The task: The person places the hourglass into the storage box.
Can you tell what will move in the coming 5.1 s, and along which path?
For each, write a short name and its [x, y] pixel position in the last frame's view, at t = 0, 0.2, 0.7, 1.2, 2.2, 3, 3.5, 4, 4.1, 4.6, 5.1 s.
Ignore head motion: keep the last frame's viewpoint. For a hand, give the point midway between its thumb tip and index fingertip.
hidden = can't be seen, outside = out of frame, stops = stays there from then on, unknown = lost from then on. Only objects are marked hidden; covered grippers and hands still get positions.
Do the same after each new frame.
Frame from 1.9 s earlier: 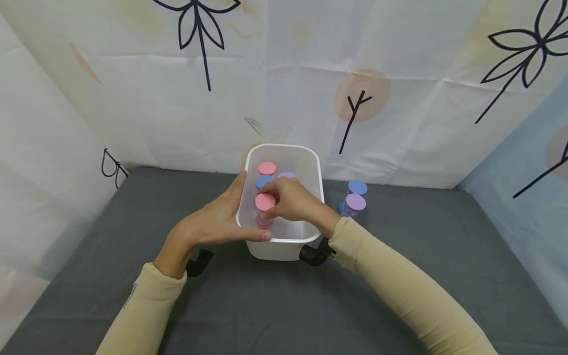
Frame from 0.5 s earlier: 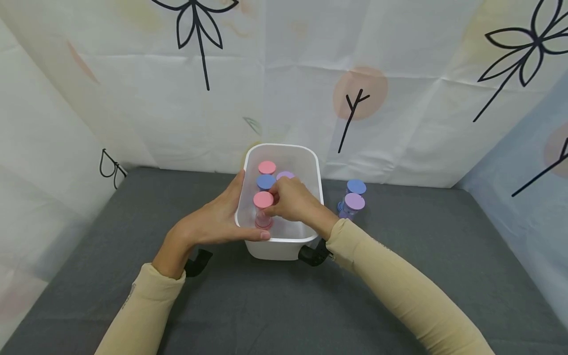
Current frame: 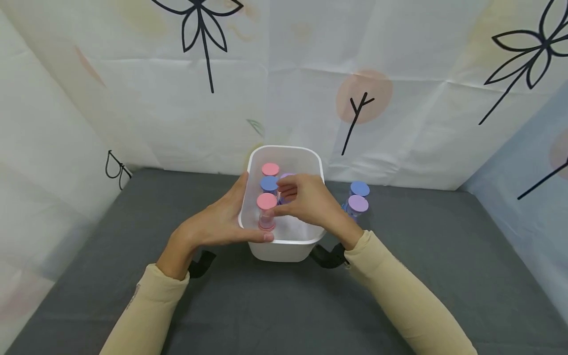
purple hourglass: [354, 210] [354, 210] [354, 210] [354, 210] [349, 216] [343, 215] [361, 198] [345, 198] [328, 201] [276, 218] [270, 225]
right hand: [270, 201] [282, 193] [342, 186] [364, 186] [355, 209] [341, 211] [360, 189] [341, 189] [322, 192] [258, 218] [261, 229]

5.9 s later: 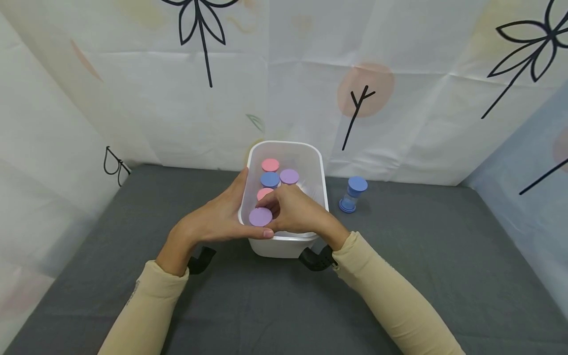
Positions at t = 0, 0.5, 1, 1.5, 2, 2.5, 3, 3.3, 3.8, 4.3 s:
right hand: [256, 224] [258, 227] [258, 225] [261, 225] [276, 214] [299, 211] [348, 174] [364, 168] [352, 184] [350, 187]

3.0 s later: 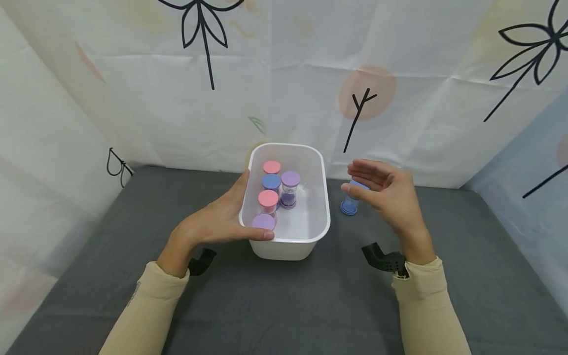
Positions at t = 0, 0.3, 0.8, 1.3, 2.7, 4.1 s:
blue hourglass: [353, 198] [353, 198] [353, 198] [353, 198] [339, 194] [292, 218]
right hand: [349, 176] [365, 170] [353, 186] [351, 189] [332, 182] [276, 221]

